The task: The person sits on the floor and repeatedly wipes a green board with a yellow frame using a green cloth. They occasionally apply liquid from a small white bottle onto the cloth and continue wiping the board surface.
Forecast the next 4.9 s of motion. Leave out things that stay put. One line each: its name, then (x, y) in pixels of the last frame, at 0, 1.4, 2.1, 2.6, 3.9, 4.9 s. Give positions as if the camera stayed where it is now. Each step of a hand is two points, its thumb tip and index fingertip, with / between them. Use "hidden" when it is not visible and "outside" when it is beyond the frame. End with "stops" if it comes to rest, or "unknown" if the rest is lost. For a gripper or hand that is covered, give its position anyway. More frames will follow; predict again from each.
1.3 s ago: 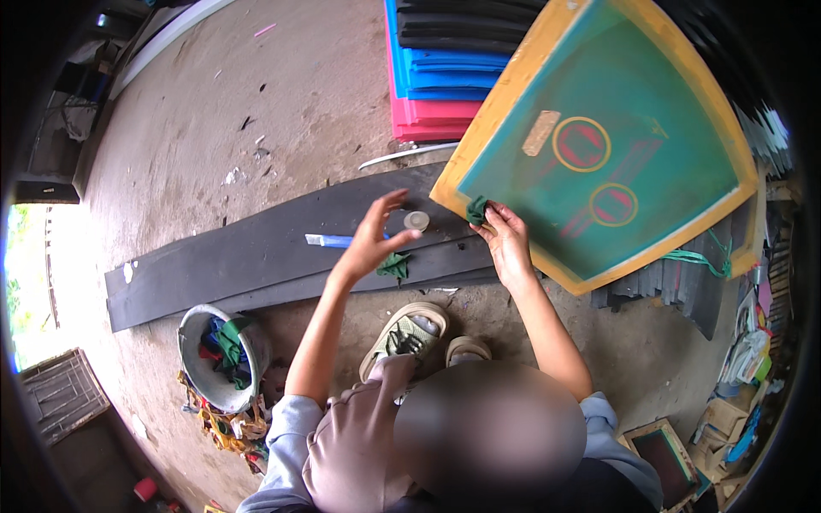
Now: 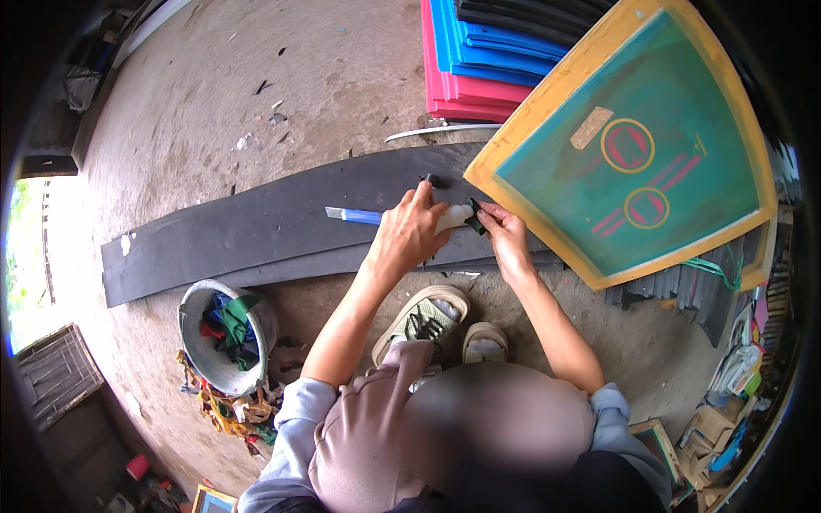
small dark green cloth: (476, 217) hidden (591, 156) (629, 144) (631, 150) (625, 157)
left hand: (447, 233)/(445, 209) (528, 182)/(505, 111) (511, 178)/(495, 115) stops
right hand: (478, 212)/(471, 205) (597, 180)/(591, 150) (607, 169)/(599, 160) (639, 157)/(636, 150) (639, 159)/(634, 155) (630, 167)/(627, 165)

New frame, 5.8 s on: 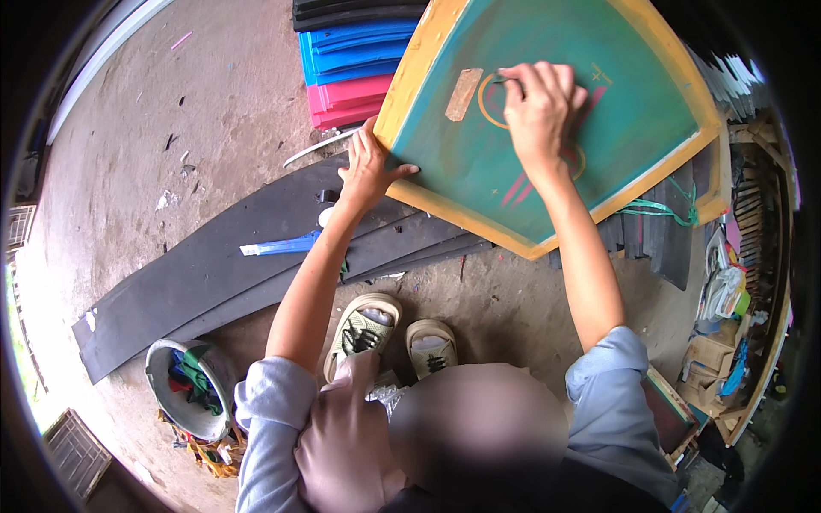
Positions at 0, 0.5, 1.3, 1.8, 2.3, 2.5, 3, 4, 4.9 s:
small dark green cloth: (498, 80) (490, 82) (514, 92) (529, 98) (492, 131) (479, 144) (475, 132) (468, 108) (468, 107)
right hand: (511, 81)/(508, 79) (504, 82)/(502, 79) (483, 116)/(480, 113) (536, 107)/(534, 102) (533, 80)/(536, 78) (491, 138)/(485, 136) (541, 90)/(535, 81) (480, 121)/(467, 106) (483, 99)/(485, 96)

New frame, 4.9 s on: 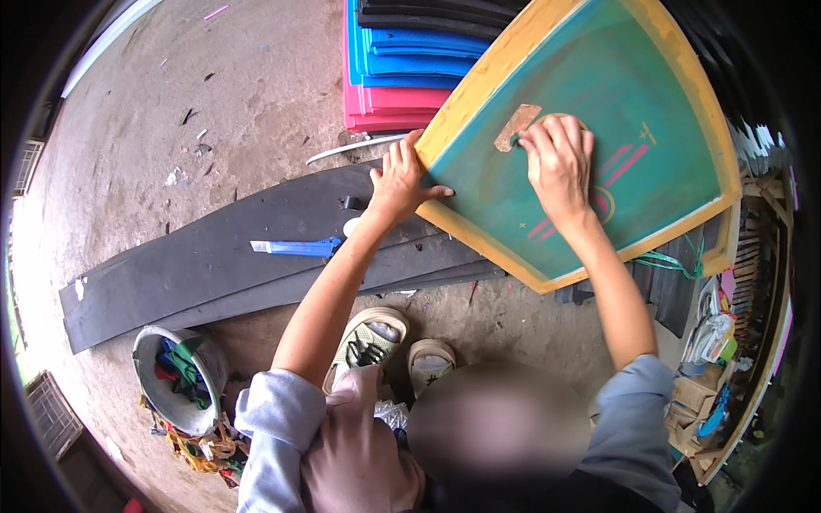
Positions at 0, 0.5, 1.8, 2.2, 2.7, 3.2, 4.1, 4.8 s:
small dark green cloth: (517, 140) (513, 143) (640, 110) (589, 85) (649, 103) (580, 150) hidden (424, 231)
left hand: (448, 195)/(418, 131) (446, 193)/(417, 130) (433, 192)/(401, 131) (435, 193)/(403, 132) (429, 188)/(407, 131) (425, 188)/(436, 126) (418, 245)/(411, 200) (143, 351)/(126, 318)
right hand: (533, 135)/(536, 132) (535, 126)/(539, 126) (595, 141)/(620, 113) (563, 145)/(560, 109) (598, 147)/(611, 113) (574, 172)/(584, 141) (430, 243)/(425, 230) (144, 255)/(141, 244)

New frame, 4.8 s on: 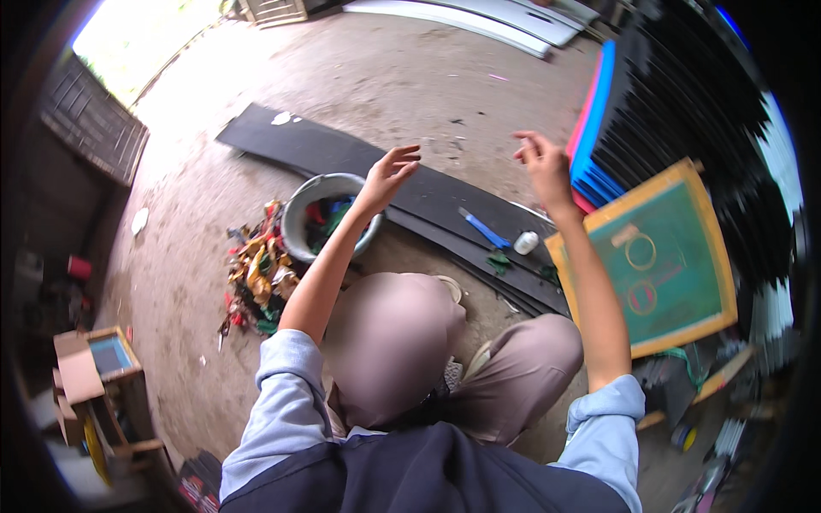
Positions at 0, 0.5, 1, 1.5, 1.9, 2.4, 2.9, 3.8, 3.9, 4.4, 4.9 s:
blue utility knife: (484, 228) (484, 228) (484, 228) (484, 228) (484, 228) (495, 222) (555, 180) (531, 190) (531, 189) (505, 193) (501, 194)
green fabric scrap: (337, 215) (337, 215) (346, 216) (362, 179) (438, 200) (452, 205) (510, 176) (494, 202) (486, 206) (483, 187) (478, 197)
left hand: (415, 167)/(417, 150) (342, 223)/(338, 212) (340, 216)/(337, 219) (351, 174)/(357, 174) (439, 203)/(442, 202) (457, 190)/(455, 194) (528, 143)/(521, 132) (492, 183)/(498, 175) (490, 185)/(498, 180) (484, 169)/(494, 164) (485, 177)/(500, 174)
right hand: (521, 146)/(512, 142) (367, 213)/(372, 203) (365, 217)/(365, 210) (378, 182)/(378, 176) (470, 204)/(474, 201) (480, 212)/(481, 208) (531, 170)/(536, 163) (515, 180)/(516, 183) (519, 181)/(521, 179) (505, 200)/(516, 200) (499, 206)/(504, 205)

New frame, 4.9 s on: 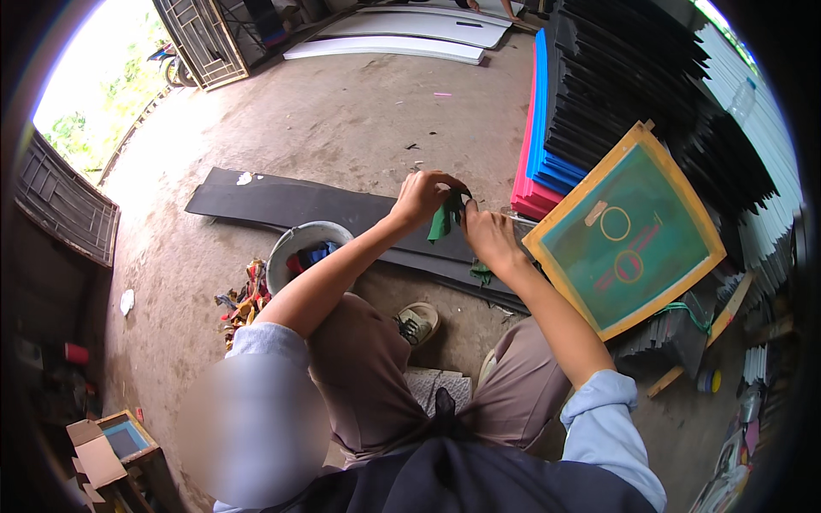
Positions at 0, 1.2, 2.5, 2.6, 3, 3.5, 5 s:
blue utility knife: (468, 205) (505, 196) (479, 205) (476, 205) (490, 219) (502, 214) (636, 265)
green fabric scrap: (446, 213) (465, 230) (465, 205) (463, 211) (452, 212) (459, 229) (604, 265)
left hand: (449, 193)/(463, 186) (457, 218)/(475, 212) (455, 199)/(471, 181) (456, 203)/(475, 186) (435, 204)/(455, 189) (461, 224)/(484, 209) (604, 260)/(600, 239)
right hand: (469, 217)/(474, 215) (482, 206)/(494, 193) (478, 211)/(488, 209) (474, 211)/(484, 209) (485, 228)/(493, 226) (483, 222)/(491, 207) (620, 249)/(630, 260)

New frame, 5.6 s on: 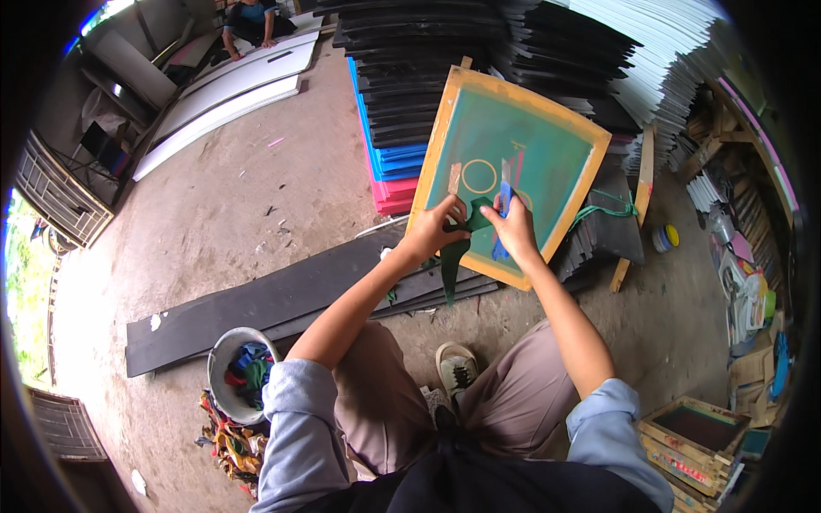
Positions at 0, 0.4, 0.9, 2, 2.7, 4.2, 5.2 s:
blue utility knife: (504, 208) (482, 203) (442, 232) (384, 253) (349, 280) stops
green fabric scrap: (459, 239) (439, 244) (424, 240) (322, 278) (319, 276) (510, 147) (476, 162)
left hand: (467, 238)/(462, 214) (444, 235)/(454, 217) (429, 230)/(438, 209) (313, 271)/(323, 252) (301, 295)/(285, 277) (426, 203)/(411, 191) (427, 206)/(416, 198)
right hand: (480, 208)/(496, 205) (464, 208)/(475, 208) (446, 234)/(455, 235) (373, 253)/(371, 231) (325, 274)/(327, 271) (482, 173)/(499, 148) (473, 204)/(464, 185)

